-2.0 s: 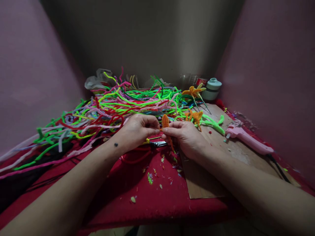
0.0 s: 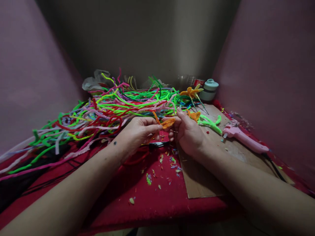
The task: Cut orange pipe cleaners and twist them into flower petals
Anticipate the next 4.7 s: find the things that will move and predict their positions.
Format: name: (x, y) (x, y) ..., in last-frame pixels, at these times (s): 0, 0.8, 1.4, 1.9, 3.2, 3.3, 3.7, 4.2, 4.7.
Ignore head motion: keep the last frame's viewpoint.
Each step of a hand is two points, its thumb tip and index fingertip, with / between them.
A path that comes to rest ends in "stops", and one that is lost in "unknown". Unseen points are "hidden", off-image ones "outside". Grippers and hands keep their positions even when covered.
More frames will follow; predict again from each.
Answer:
orange pipe cleaner petal: (166, 124) (167, 123) (168, 123) (170, 125) (170, 121) (168, 123) (173, 122) (172, 125) (169, 117)
left hand: (165, 127)/(158, 134) (164, 130)/(163, 126) (164, 126)/(163, 126) (160, 131)/(160, 135) (157, 131)/(155, 136) (158, 131)/(155, 135) (160, 133)/(161, 134) (164, 134)/(163, 139) (167, 124)/(165, 134)
right hand: (176, 109)/(166, 122) (163, 127)/(166, 131) (166, 126)/(168, 130) (165, 130)/(169, 135) (164, 126)/(170, 131) (163, 126)/(166, 130) (166, 127)/(173, 131) (166, 130)/(170, 133) (167, 120)/(169, 124)

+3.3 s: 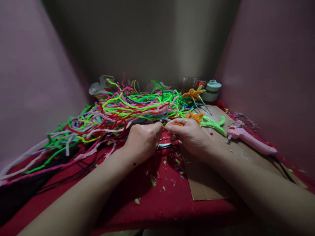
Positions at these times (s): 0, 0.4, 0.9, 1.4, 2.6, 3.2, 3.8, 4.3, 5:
left hand: (161, 132)/(159, 137) (164, 135)/(164, 135) (168, 135)/(167, 141) (170, 126)/(168, 135) (173, 131)/(168, 143) (173, 130)/(169, 140) (173, 131)/(169, 140) (170, 133)/(167, 140) (168, 134)/(168, 140)
right hand: (167, 128)/(170, 132) (169, 129)/(176, 133) (170, 131)/(173, 134) (170, 122)/(172, 126) (169, 124)/(167, 123) (171, 119)/(172, 129) (172, 128)/(170, 128) (170, 128)/(173, 129) (173, 131)/(172, 129)

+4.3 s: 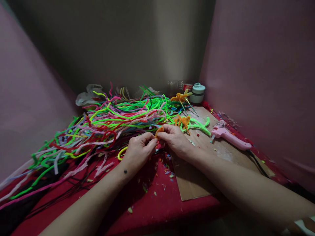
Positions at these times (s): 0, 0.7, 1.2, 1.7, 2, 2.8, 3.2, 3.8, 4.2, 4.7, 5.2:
orange pipe cleaner petal: (159, 132) (160, 133) (160, 133) (160, 135) (158, 132) (169, 123) (177, 122) (174, 121) (175, 124) (170, 131) (170, 131)
orange pipe cleaner petal: (185, 121) (185, 121) (185, 121) (185, 121) (185, 121) (185, 121) (183, 119) (179, 119) (181, 110) (175, 115) (152, 119)
left hand: (158, 140)/(156, 148) (157, 142)/(157, 147) (153, 140)/(152, 142) (155, 140)/(154, 144) (156, 135)/(155, 140) (171, 130)/(166, 134) (178, 124)/(174, 128) (177, 124)/(174, 127) (176, 126)/(173, 131) (176, 121)/(173, 121) (154, 127)/(152, 126)
right hand: (158, 136)/(160, 136) (161, 138)/(160, 137) (157, 139)/(157, 141) (159, 142)/(158, 141) (160, 135)/(159, 133) (189, 115)/(186, 115) (185, 124)/(186, 127) (184, 123)/(184, 125) (180, 119)/(182, 121) (172, 126)/(172, 129) (227, 140)/(229, 135)

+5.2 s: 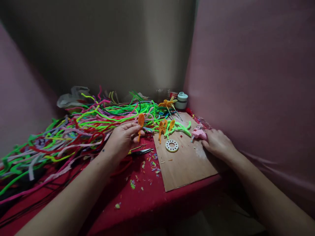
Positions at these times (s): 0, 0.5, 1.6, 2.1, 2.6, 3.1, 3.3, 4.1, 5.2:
orange pipe cleaner petal: (141, 122) (136, 124) (131, 125) (132, 128) (133, 128) (134, 129) (134, 128) (131, 127) (130, 127)
pink hot glue gun: (203, 135) (204, 127) (155, 120) (154, 122) (153, 125) (152, 125) stops
left hand: (142, 128)/(141, 128) (137, 131)/(136, 130) (137, 130)/(131, 135) (140, 133)/(134, 136) (139, 134)/(134, 136) (140, 135)/(135, 137) (140, 135)/(135, 137) (138, 133)/(133, 136) (136, 133)/(132, 135)
right hand: (204, 140)/(206, 136) (204, 131)/(204, 129) (161, 123)/(158, 131) (159, 127)/(158, 136) (157, 130)/(158, 138) (155, 131)/(159, 138) (155, 132)/(158, 136) (155, 134)/(157, 137) (155, 134)/(160, 141)

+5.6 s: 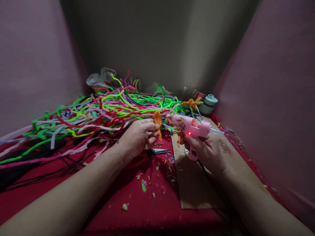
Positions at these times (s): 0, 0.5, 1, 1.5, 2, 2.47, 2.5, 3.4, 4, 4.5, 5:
right hand: (183, 135)/(187, 145) (184, 136)/(188, 145) (184, 135)/(187, 145) (184, 136)/(189, 147) (184, 135)/(182, 139) (183, 135)/(184, 143) (183, 136)/(184, 143) (182, 137)/(185, 145) (182, 138)/(186, 146) (183, 137)/(178, 133) (182, 139)/(187, 148)

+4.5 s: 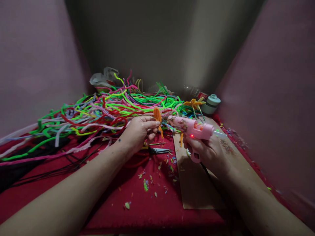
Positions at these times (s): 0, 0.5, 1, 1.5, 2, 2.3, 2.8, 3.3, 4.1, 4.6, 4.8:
right hand: (186, 136)/(180, 133) (185, 139)/(189, 148) (186, 137)/(179, 129) (185, 139)/(190, 148) (184, 139)/(176, 126) (184, 137)/(178, 127) (185, 137)/(178, 130) (184, 139)/(177, 131) (184, 138)/(176, 125) stops

